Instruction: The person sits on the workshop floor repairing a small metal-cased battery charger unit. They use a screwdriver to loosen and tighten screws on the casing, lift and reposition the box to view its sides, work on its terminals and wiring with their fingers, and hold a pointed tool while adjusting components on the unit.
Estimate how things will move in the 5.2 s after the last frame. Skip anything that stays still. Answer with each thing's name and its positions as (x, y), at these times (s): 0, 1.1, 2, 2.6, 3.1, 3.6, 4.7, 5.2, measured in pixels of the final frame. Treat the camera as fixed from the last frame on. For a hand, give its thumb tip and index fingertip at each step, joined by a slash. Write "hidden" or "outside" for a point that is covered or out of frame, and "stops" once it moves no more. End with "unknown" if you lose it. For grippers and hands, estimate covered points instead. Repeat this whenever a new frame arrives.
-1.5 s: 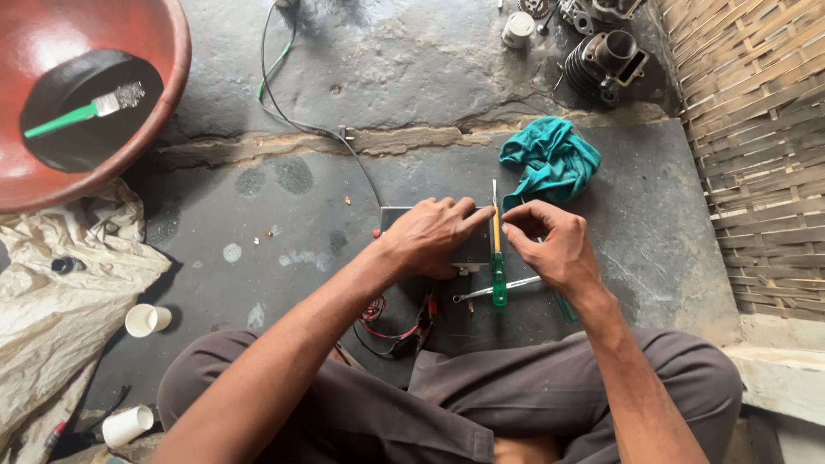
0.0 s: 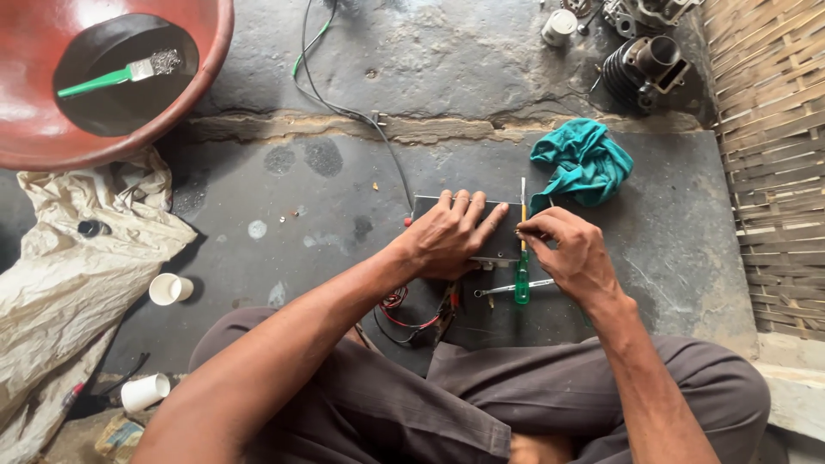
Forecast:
left hand: (471, 266)/(501, 200) (473, 267)/(501, 201) (474, 265)/(503, 200) (474, 263)/(503, 200) (473, 264)/(504, 199) (478, 262)/(506, 197) (479, 260)/(486, 191) (475, 260)/(485, 196)

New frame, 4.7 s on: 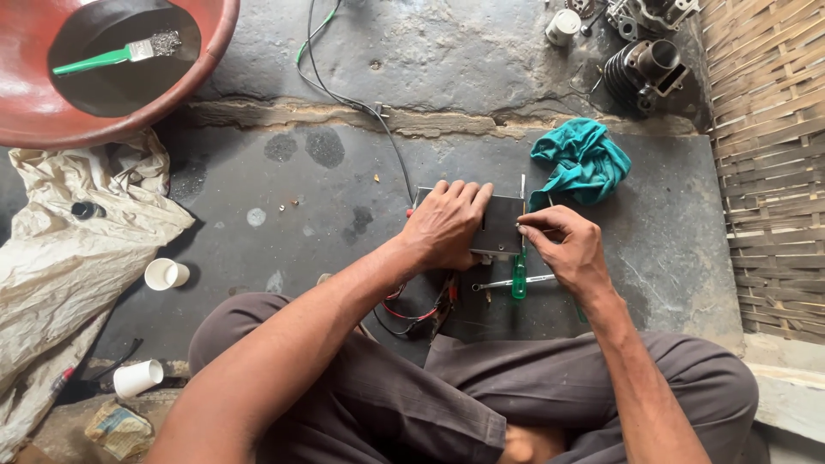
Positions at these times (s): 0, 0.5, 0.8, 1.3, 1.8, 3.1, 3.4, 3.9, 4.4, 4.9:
green-handled screwdriver with yellow shaft: (522, 246) (522, 246) (522, 246) (522, 246) (526, 249) (596, 210) (593, 212) (603, 216) (610, 211) (587, 220)
left hand: (477, 255)/(487, 186) (473, 254)/(485, 191) (475, 254)/(487, 191) (471, 253)/(489, 191) (476, 254)/(486, 192) (545, 228)/(552, 215) (546, 226)/(554, 211) (546, 228)/(552, 215) (541, 224)/(555, 215) (500, 269)/(516, 206)
right hand: (521, 229)/(520, 216) (517, 228)/(522, 223) (524, 231)/(521, 219) (525, 226)/(527, 217) (515, 264)/(536, 240) (649, 204)/(668, 161) (651, 209)/(665, 166) (660, 232)/(667, 205) (637, 228)/(629, 205) (663, 229)/(596, 216)

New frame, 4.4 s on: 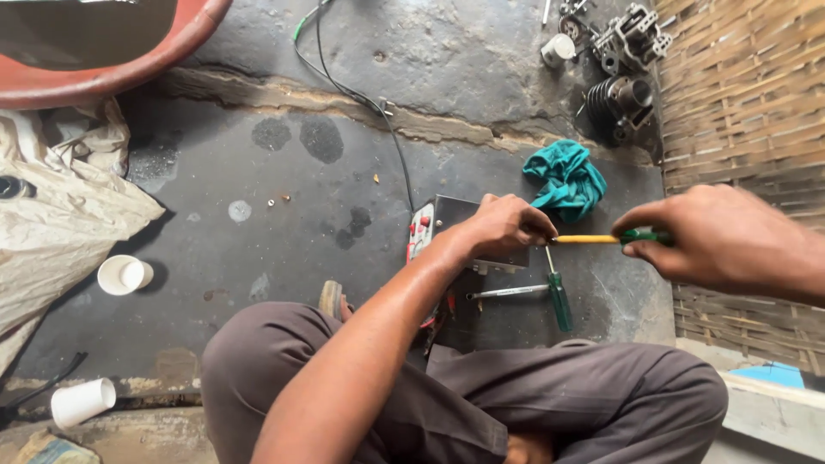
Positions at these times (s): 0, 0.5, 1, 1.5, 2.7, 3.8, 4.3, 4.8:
left hand: (542, 242)/(553, 235) (498, 281)/(517, 223) (481, 263)/(509, 221) stops
right hand: (636, 254)/(623, 234) (662, 258)/(605, 241) (653, 269)/(635, 243) (657, 252)/(628, 226) (612, 256)/(631, 225) (615, 262)/(629, 225) (633, 250)/(643, 224) (615, 250)/(651, 228)

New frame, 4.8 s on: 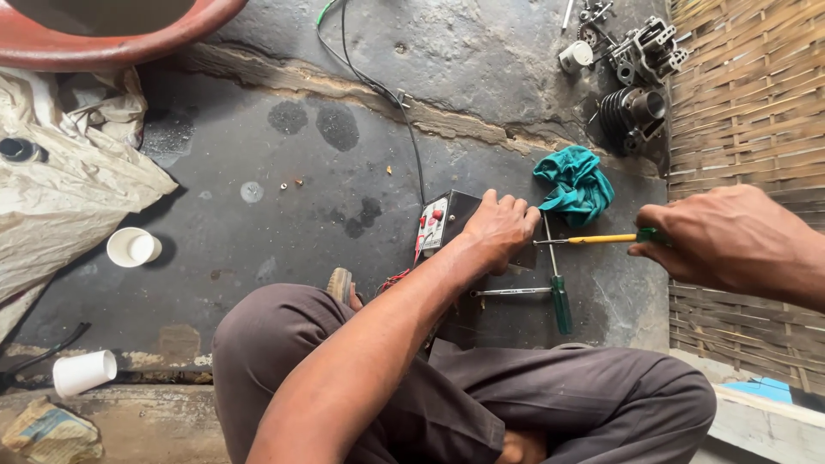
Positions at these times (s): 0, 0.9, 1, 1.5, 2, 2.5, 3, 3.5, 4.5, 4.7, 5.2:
green-handled screwdriver with yellow shaft: (637, 237) (626, 243) (641, 241) (604, 227) (611, 226) (615, 222) (610, 219) stops
small silver screw: (534, 242) (537, 241) (541, 238) (559, 226) stops
small silver screw: (299, 182) (299, 182) (299, 182) hidden hidden hidden hidden hidden hidden hidden (519, 243)
left hand: (499, 256)/(527, 215) (495, 258)/(524, 218) (491, 261)/(525, 216) (318, 130)/(322, 124) (281, 148)/(276, 129) (515, 229)/(520, 224) (526, 245)/(525, 239) (512, 241)/(514, 242) (519, 244)/(510, 242) (522, 248)/(516, 243) (521, 246)/(521, 241)
right hand: (637, 255)/(675, 236) (636, 260)/(647, 242) (645, 260)/(655, 247) (614, 232)/(593, 227) (619, 229)/(597, 223) (625, 228)/(601, 220) (619, 224)/(594, 217) stops

